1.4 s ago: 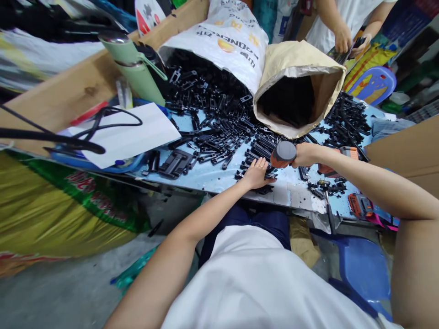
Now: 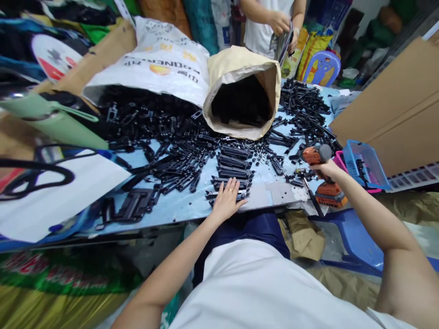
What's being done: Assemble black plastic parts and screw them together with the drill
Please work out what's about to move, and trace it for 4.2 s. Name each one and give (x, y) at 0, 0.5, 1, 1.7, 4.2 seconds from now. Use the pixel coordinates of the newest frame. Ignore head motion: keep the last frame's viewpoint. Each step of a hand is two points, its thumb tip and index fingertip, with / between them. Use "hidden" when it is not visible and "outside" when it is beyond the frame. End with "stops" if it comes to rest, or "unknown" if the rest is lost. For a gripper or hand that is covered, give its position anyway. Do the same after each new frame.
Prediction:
bunch of assembled black plastic parts: (233, 172) (233, 172) (233, 173) (235, 185) hidden
left hand: (244, 197)/(239, 183) (215, 200)/(217, 199) (221, 199)/(221, 199) (222, 184)/(219, 185) (212, 184)/(214, 179)
right hand: (307, 169)/(307, 166) (317, 161)/(326, 161) (240, 153)/(235, 149) (231, 173)/(231, 166) (220, 127)/(216, 121)

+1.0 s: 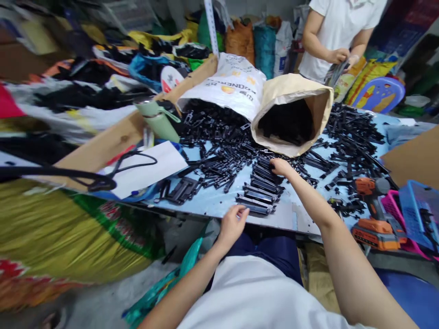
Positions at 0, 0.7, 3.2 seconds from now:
bunch of assembled black plastic parts: (263, 187) (262, 200) hidden
left hand: (247, 210)/(246, 210) (252, 195)/(248, 195) (242, 193)/(245, 188)
right hand: (273, 169)/(270, 164) (262, 187)/(262, 179) (265, 145)/(262, 138)

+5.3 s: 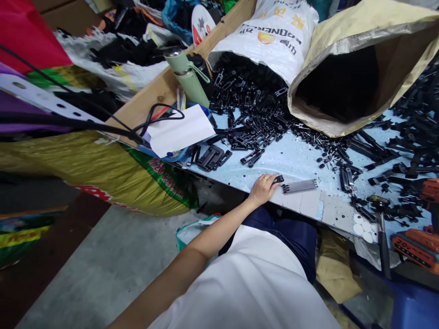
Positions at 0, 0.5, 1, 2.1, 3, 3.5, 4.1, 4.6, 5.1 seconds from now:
long black plastic channel: (300, 186) (300, 186) (298, 188) (297, 179) (290, 193) (279, 187) stops
short black plastic link: (278, 179) (276, 179) (269, 175) (290, 177) hidden hidden hidden hidden hidden
thin black plastic lever: hidden hidden hidden hidden (366, 142) (301, 202) (298, 198) stops
left hand: (277, 184)/(277, 176) (277, 183)/(277, 176) (271, 177)/(273, 171) (286, 181)/(292, 173) (289, 200)/(302, 200) (288, 192)/(294, 187) (293, 202)/(293, 185) (294, 201)/(292, 189) (294, 199)/(293, 188)

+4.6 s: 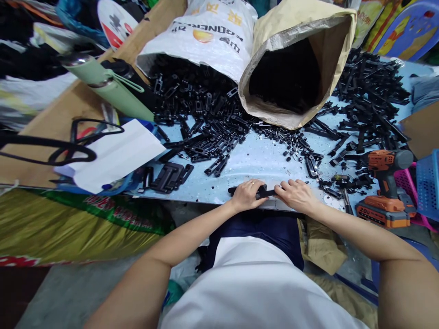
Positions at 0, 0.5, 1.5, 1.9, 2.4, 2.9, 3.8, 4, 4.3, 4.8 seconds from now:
long black plastic channel: (248, 190) (248, 189) (258, 184) (258, 182) (263, 183) (276, 203) (257, 146) stops
thin black plastic lever: (270, 193) (272, 190) (286, 191) (286, 191) (273, 187) (284, 205) hidden hidden hidden hidden
long black plastic channel: hidden hidden hidden hidden hidden hidden hidden hidden (283, 134) (296, 173)
short black plastic link: hidden hidden hidden hidden hidden hidden hidden hidden (222, 162) (237, 167)
left hand: (268, 197)/(264, 186) (268, 195)/(265, 185) (244, 164)/(246, 159) (240, 181)/(245, 176) (253, 186)/(257, 180) (270, 196)/(261, 195) (264, 147)/(261, 136) (228, 143)/(227, 141) (219, 169)/(217, 169) (236, 169)/(238, 163)
right hand: (275, 193)/(278, 190) (275, 192)/(278, 188) (294, 149)/(290, 148) (284, 159)/(283, 157) (275, 183)/(272, 185) (287, 198)/(292, 201) (282, 98)/(289, 95) (286, 104)/(289, 103) (284, 144)/(286, 142) (291, 174)/(296, 163)

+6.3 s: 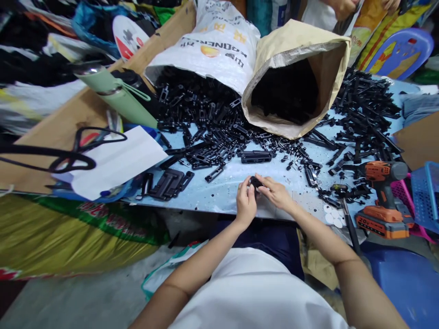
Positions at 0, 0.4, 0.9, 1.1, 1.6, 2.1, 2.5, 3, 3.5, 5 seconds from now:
long black plastic channel: (257, 184) (267, 196) (254, 196) (253, 196) (254, 195) (251, 197) (266, 191) (266, 191) (265, 189) (269, 194)
short black plastic link: (251, 183) hidden hidden hidden hidden hidden (256, 200) (256, 200) (256, 198) (261, 205)
thin black plastic lever: hidden (319, 136) (284, 187) (278, 179) (276, 206) (273, 202) (288, 199) (288, 199) (288, 199) (280, 198)
left hand: (250, 188)/(250, 175) (258, 195)/(271, 190) (262, 199)/(265, 190) (264, 198)/(266, 190) (268, 200)/(269, 192) (271, 207)/(266, 197) (285, 163)/(288, 162) (237, 184)/(242, 184) (249, 188)/(253, 186) (269, 199)/(269, 188)
right hand: (263, 181)/(259, 171) (321, 142)/(315, 141) (291, 187)/(285, 183) (283, 185)/(284, 182) (275, 211)/(280, 207) (273, 205)/(278, 201) (292, 171)/(290, 170) (293, 180)/(289, 175) (300, 181)/(299, 179) (275, 194)/(289, 191)

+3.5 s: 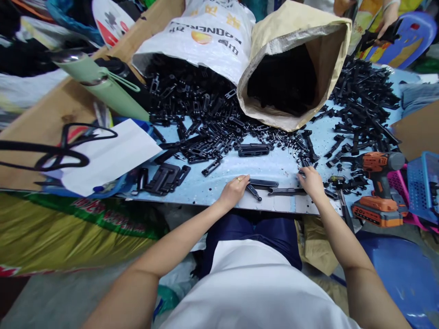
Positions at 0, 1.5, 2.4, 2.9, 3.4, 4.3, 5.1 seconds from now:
long black plastic channel: (263, 183) (267, 188) (255, 168) (251, 156) stops
long black plastic channel: hidden hidden hidden hidden (281, 165) (270, 186) (265, 175)
short black plastic link: hidden hidden hidden hidden (229, 155) (242, 178) (259, 175)
left hand: (247, 182)/(251, 180) (267, 193)/(268, 182) (269, 178)/(265, 165) (235, 119)/(241, 120) (239, 151)/(229, 155) (242, 179)/(241, 176) (255, 182)/(260, 171)
right hand: (298, 175)/(297, 172) (273, 187)/(287, 185) (277, 122)/(278, 118) (283, 107)/(287, 113) (278, 168)/(277, 163) (269, 190)/(267, 178) (263, 181)/(259, 164)

